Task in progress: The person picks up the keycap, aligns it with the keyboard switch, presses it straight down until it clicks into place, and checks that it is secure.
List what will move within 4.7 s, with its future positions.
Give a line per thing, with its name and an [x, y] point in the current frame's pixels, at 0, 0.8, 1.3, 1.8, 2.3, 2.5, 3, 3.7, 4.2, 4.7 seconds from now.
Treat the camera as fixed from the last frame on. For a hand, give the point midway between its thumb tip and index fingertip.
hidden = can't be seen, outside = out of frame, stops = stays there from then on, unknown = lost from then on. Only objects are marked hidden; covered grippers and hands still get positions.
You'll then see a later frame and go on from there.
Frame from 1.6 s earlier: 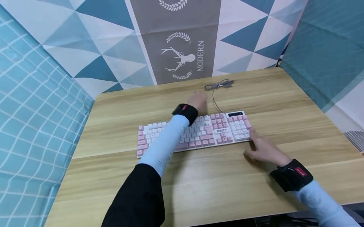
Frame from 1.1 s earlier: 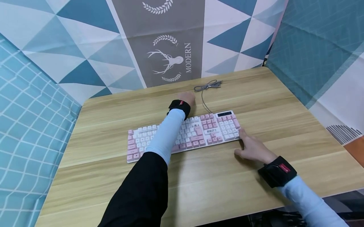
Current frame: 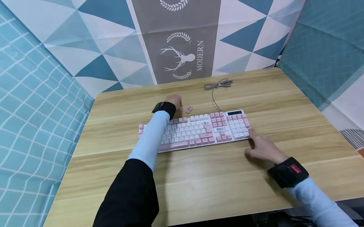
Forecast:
pink backspace keycap: hidden [194, 113] [201, 117] [200, 115] [204, 119] [204, 120] [204, 120] [204, 121] [203, 121] hidden
left hand: [177, 107] [192, 112] [199, 115] [201, 113] [199, 116] [199, 117] [201, 120] [198, 120] [198, 120] [201, 125]
right hand: [246, 140] [245, 140] [245, 140] [245, 140] [245, 138] [236, 130] [205, 127] stops

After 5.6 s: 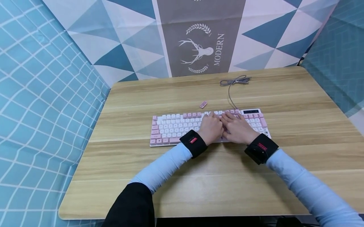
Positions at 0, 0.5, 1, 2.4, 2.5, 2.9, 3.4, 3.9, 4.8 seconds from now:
pink oblong enter keycap: [204, 105] [204, 105] hidden [227, 110] [229, 113] [236, 123] [261, 132] [268, 130] [267, 129]
left hand: [218, 127] [219, 129] [206, 107] [226, 110] [229, 114] [236, 124] [259, 137] [266, 152] [270, 149]
right hand: [219, 125] [219, 126] [258, 134] [267, 146] [267, 146] [265, 142] [260, 127] [267, 126] [268, 128]

